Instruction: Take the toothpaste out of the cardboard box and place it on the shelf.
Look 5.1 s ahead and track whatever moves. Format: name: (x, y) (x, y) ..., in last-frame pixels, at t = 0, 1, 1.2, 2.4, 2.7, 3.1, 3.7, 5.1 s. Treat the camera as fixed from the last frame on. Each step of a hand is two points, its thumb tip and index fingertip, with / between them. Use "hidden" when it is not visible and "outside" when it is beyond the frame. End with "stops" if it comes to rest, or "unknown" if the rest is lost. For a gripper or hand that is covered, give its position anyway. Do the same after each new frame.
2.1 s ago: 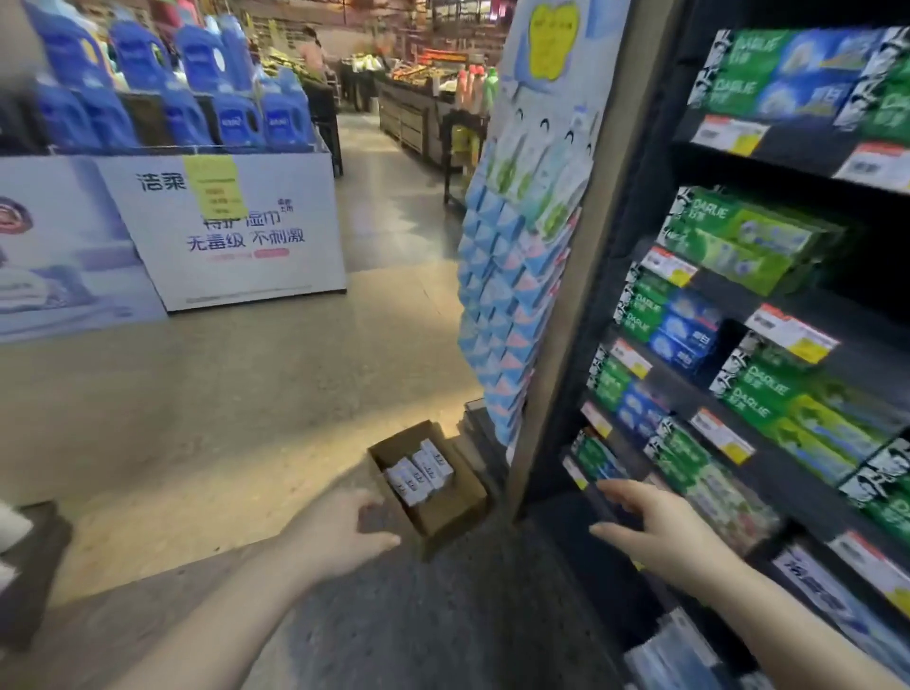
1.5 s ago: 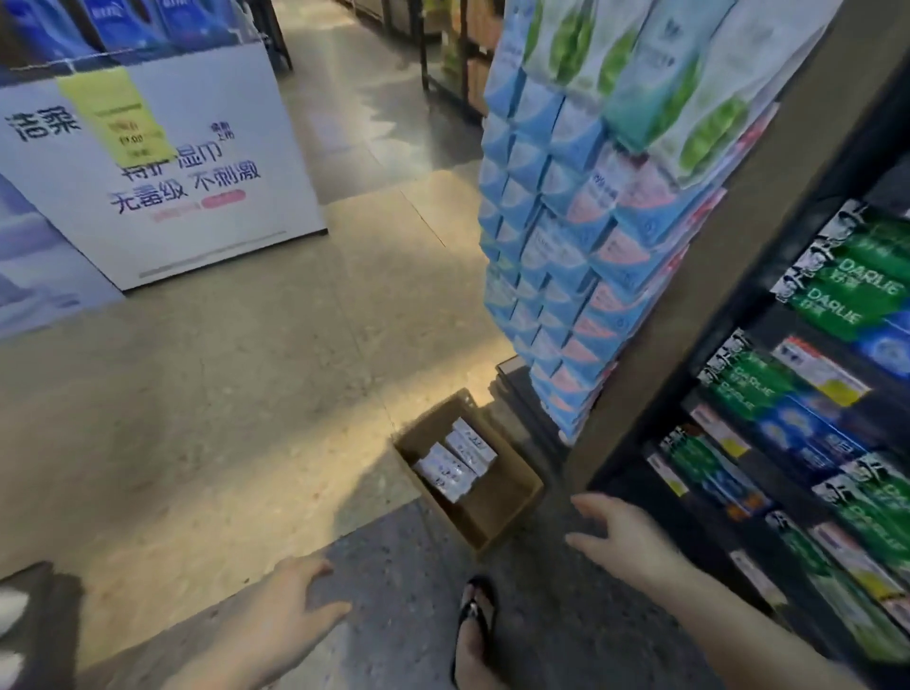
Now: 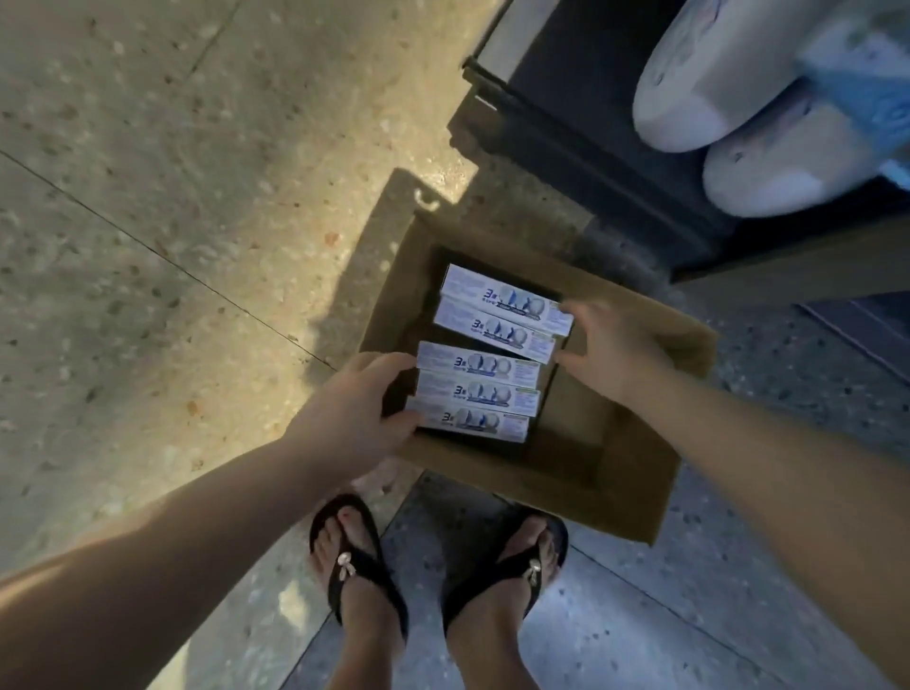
white Sensodyne toothpaste box: (508, 299) (599, 355) (587, 349) hidden hidden hidden hidden hidden
left hand: (427, 401)/(418, 344) (454, 329)/(466, 295) (452, 327)/(463, 295) unknown
right hand: (554, 350)/(560, 301) (619, 399)/(634, 365) (610, 394)/(624, 358) unknown

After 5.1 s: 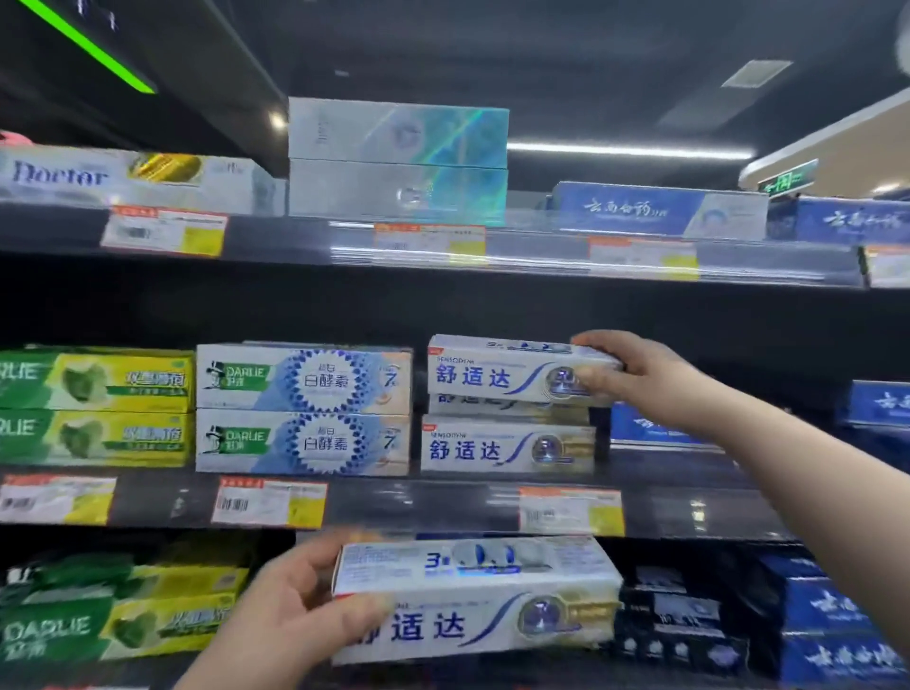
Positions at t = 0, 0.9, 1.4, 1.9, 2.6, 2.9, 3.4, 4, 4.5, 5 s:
white Sensodyne toothpaste box: (520, 370) (506, 395) (506, 395) (506, 395) (506, 395) (506, 395) (506, 395) hidden hidden hidden
white Sensodyne toothpaste box: (476, 595) (518, 450) (542, 444) (528, 438) (518, 449) (514, 451) (526, 462) hidden hidden hidden
left hand: (421, 638)/(402, 551) (452, 456)/(452, 421) (480, 425)/(474, 398) (465, 432)/(442, 434) (452, 463)/(418, 438) (455, 465)/(417, 432) (413, 576)/(349, 518) unknown
right hand: (576, 370)/(567, 340) (590, 357)/(582, 337) (604, 466)/(626, 453) (580, 455)/(625, 453) (577, 453)/(611, 469) (577, 453)/(613, 470) (570, 504)/(581, 495) outside unknown

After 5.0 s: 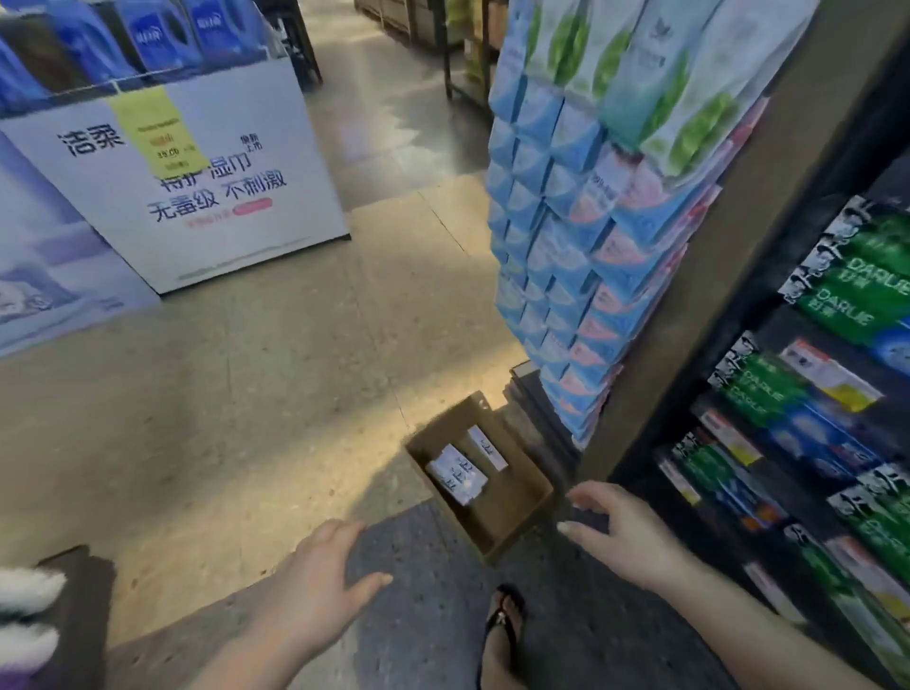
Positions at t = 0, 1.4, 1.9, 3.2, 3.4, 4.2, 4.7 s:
white Sensodyne toothpaste box: (488, 448) (488, 448) (488, 448) (486, 448) (487, 421) outside hidden
white Sensodyne toothpaste box: (464, 468) (464, 468) (464, 468) (455, 436) (444, 412) (538, 522) hidden
left hand: (394, 562)/(372, 509) (428, 440)/(434, 429) (443, 445)/(450, 433) (439, 431)/(448, 419) (426, 409)/(435, 396) (486, 493)/(531, 468) unknown
right hand: (553, 524)/(557, 495) (471, 457)/(480, 452) (463, 477)/(479, 462) (484, 471)/(492, 453) (484, 450)/(490, 428) outside unknown

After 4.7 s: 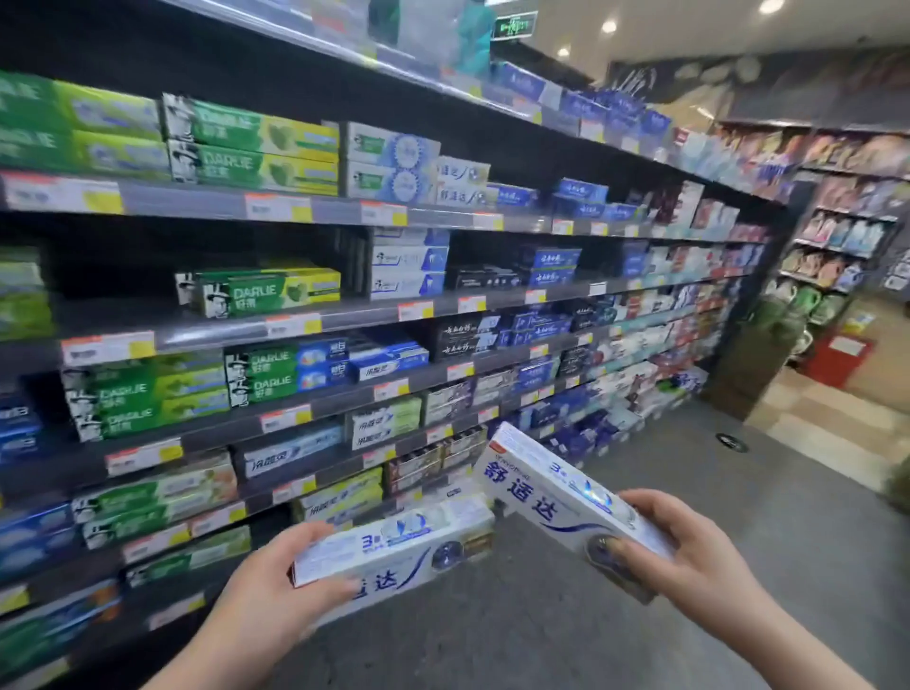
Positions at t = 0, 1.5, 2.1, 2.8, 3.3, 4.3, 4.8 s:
white Sensodyne toothpaste box: (576, 508) (468, 167) stops
white Sensodyne toothpaste box: (395, 555) (465, 244) (473, 210) (472, 199) (472, 196) (465, 200) (466, 200)
left hand: (360, 575)/(347, 528) (458, 253)/(448, 232) (466, 219)/(460, 197) (465, 191)/(448, 170) (464, 184)/(446, 173) (450, 193)/(440, 173) (444, 201)/(431, 178)
right hand: (599, 559)/(604, 494) (487, 166)/(478, 154) (480, 169)/(473, 153) (502, 188)/(495, 177) (495, 189)/(493, 184) (486, 195)/(487, 191) (484, 203)/(497, 208)

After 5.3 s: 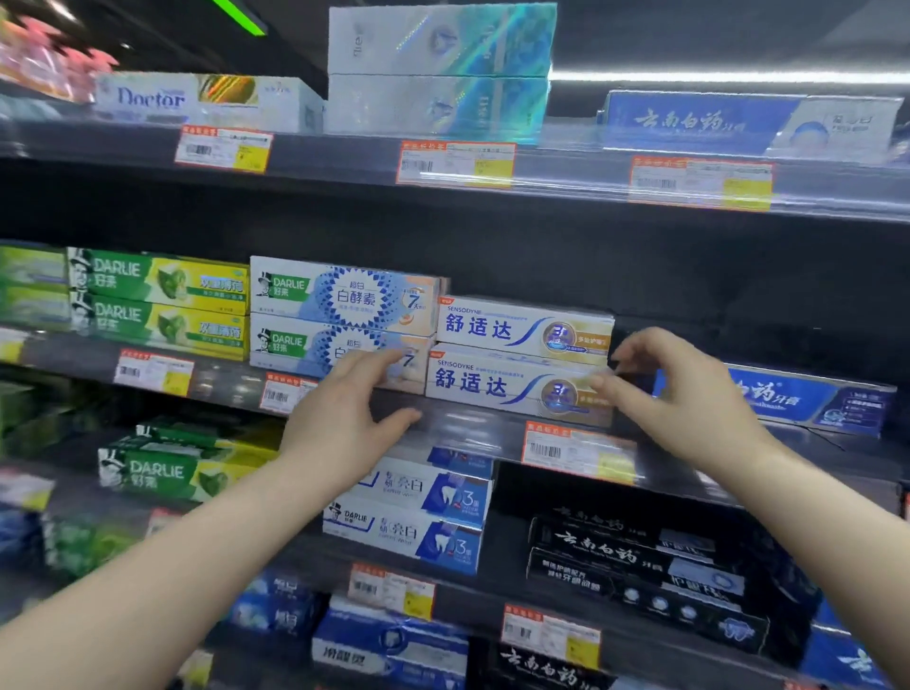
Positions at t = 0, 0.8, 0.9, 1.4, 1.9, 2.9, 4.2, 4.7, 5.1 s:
left hand: (417, 404)/(404, 342) outside outside unknown
right hand: (586, 377)/(611, 365) outside outside outside outside outside outside outside outside

